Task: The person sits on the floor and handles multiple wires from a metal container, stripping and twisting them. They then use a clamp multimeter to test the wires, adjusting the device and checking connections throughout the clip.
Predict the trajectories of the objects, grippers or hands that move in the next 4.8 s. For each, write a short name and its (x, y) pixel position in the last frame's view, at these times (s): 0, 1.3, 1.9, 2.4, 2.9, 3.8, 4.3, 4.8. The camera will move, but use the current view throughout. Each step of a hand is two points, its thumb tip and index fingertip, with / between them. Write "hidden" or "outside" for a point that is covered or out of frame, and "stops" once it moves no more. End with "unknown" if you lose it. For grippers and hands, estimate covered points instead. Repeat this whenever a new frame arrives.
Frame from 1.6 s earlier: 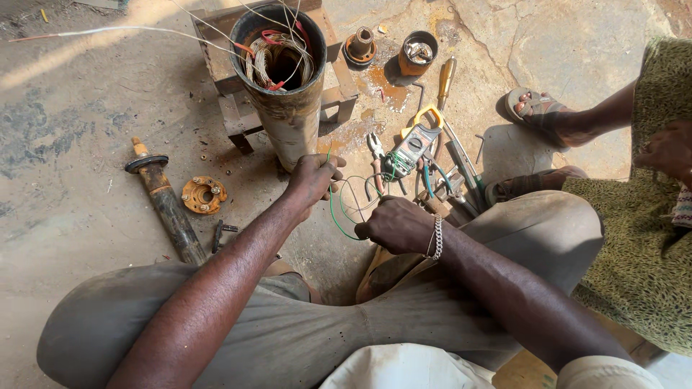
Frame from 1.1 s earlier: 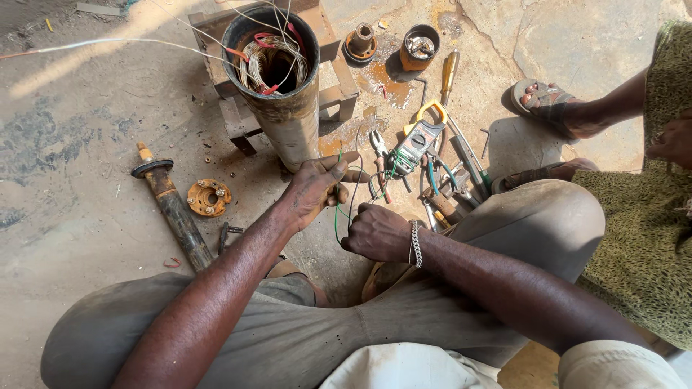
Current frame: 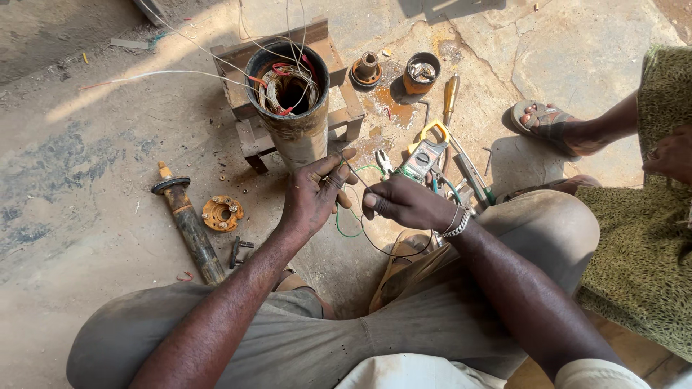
green test lead wire: (342, 231) (336, 215) (347, 160) (346, 165) (345, 170) (346, 170) (347, 158) (325, 171)
black test lead wire: (387, 253) (338, 230) (353, 179) (352, 183) (351, 190) (351, 190) (360, 223) (325, 216)
left hand: (348, 171)/(352, 151) (338, 182)/(327, 191) (354, 200)/(351, 206) (359, 219)/(359, 228) (362, 229)/(360, 237) (359, 225)/(354, 232) (363, 192)/(356, 198) (306, 180)/(310, 161)
right hand: (369, 192)/(373, 211) (387, 196)/(380, 175) (421, 159)/(418, 153) (417, 158)/(419, 158) (423, 159)/(426, 157) (419, 154)/(430, 153) (365, 186)/(355, 202) (350, 190)/(349, 197)

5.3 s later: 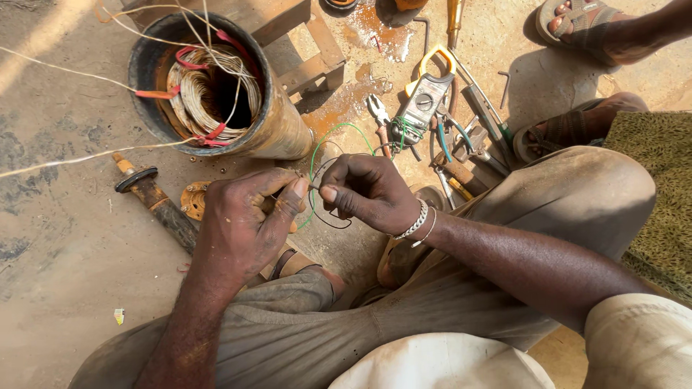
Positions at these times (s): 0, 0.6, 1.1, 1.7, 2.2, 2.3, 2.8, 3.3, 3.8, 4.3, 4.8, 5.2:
green test lead wire: (313, 168) (319, 157) (320, 157) (315, 163) (210, 193) (191, 200) (118, 264) (112, 281) (158, 269) (143, 228) (106, 196) (111, 203)
black test lead wire: (322, 219) (331, 158) (327, 163) (321, 168) (292, 224) (292, 224) (285, 208) (289, 202) (310, 222) (304, 65) (268, 18) (275, 22)
long white motor lead wire: (92, 156) (92, 156) (92, 156) (92, 156) (109, 80) (81, 88) outside outside outside (2, 115) (20, 159) (23, 164)
left hand: (306, 187)/(302, 187) (305, 207)/(294, 206) (318, 224)/(300, 215) (286, 208)/(287, 197) (54, 113)/(36, 82) (3, 124)/outside outside outside outside outside outside outside
right hand: (329, 194)/(331, 196) (318, 220)/(324, 217) (318, 231)/(321, 227) (319, 230)/(327, 232) (349, 203)/(353, 204) (350, 193)/(351, 197) (337, 198)/(338, 202) (335, 204)/(339, 209) (359, 96)/(341, 73) outside outside outside

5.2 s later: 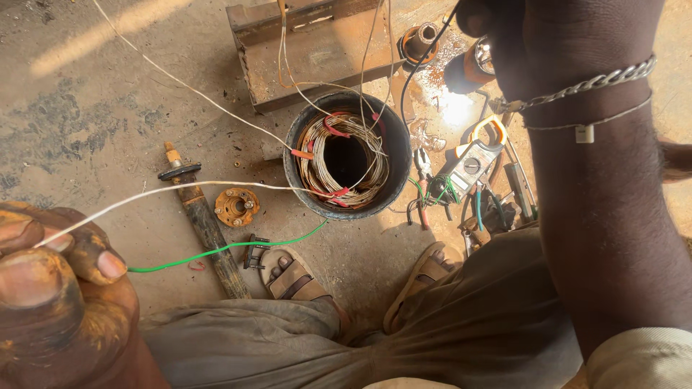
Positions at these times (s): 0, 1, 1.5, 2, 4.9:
green test lead wire: (238, 244) (242, 247) (242, 246) (241, 241) (219, 178)
black test lead wire: (403, 103) (427, 98) (435, 108) (440, 111) hidden
long white motor lead wire: (168, 188) (178, 186) (187, 186) (178, 177) (142, 165)
left hand: (91, 234)/(92, 233) (138, 228)/(131, 218) (177, 217)/(165, 205) (171, 213)/(156, 197) (78, 57)/(73, 54)
right hand: outside outside outside/(528, 6) outside unknown

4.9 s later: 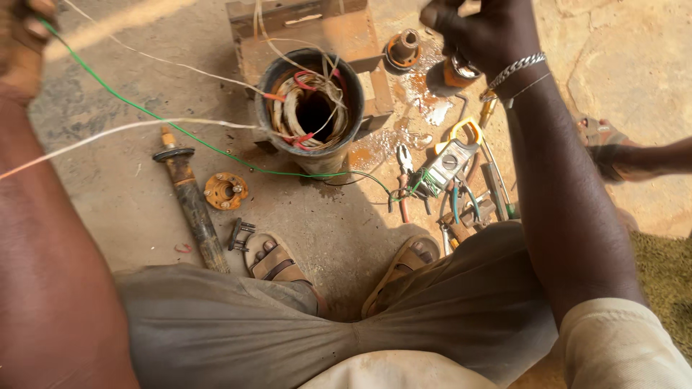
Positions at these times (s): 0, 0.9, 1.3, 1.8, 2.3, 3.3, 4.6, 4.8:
green test lead wire: (205, 145) (220, 222) (215, 219) (222, 214) (218, 216) (231, 218) (233, 233) (239, 233)
black test lead wire: hidden (332, 225) (326, 208) (328, 203) (328, 203) (328, 201) (329, 207) (329, 231)
long white motor lead wire: (135, 124) (168, 104) (169, 109) (162, 102) (155, 91) (181, 110) (174, 124) (173, 120)
left hand: (86, 19)/(83, 17) (90, 129)/(59, 107) (90, 141)/(51, 125) (87, 131)/(43, 111) (74, 119)/(36, 94) (85, 123)/(50, 107) (77, 152)/(69, 144) (61, 150)/(61, 150)

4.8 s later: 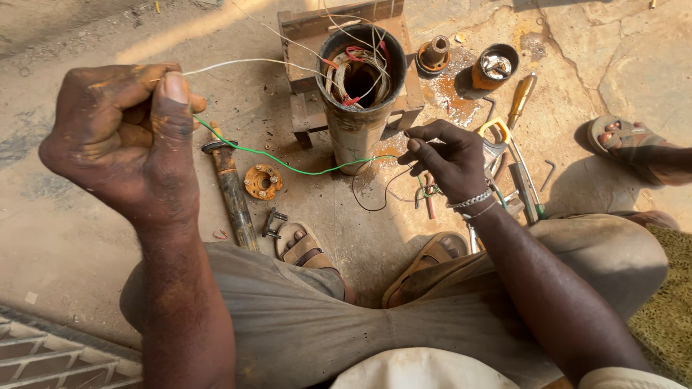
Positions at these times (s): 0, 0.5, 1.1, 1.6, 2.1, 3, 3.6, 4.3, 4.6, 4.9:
green test lead wire: (294, 170) (282, 169) (273, 171) (274, 172) (276, 170) (281, 173) (281, 173) (284, 174) (284, 174) (281, 169)
black test lead wire: (362, 205) (373, 194) (374, 194) (378, 187) (379, 188) (379, 188) (378, 190) (378, 190) (379, 189) (375, 195)
long white motor lead wire: (254, 59) (233, 66) (236, 64) (233, 62) (236, 58) stops
left hand: (171, 76)/(168, 81) (153, 121)/(154, 107) (150, 135)/(163, 133) (145, 134)/(162, 140) (155, 134)/(171, 134) (158, 139)/(172, 127) (161, 138)/(172, 124) (168, 131)/(177, 125) (170, 130)/(177, 126) (156, 119)/(158, 110)
right hand: (409, 147)/(406, 141) (373, 137)/(382, 138) (372, 146)/(382, 149) (360, 260)/(360, 255) (369, 273)/(364, 267) (369, 275)/(365, 270) (368, 275)/(365, 270) (366, 272)/(365, 266) (360, 275)/(363, 263) (360, 182)/(369, 181)

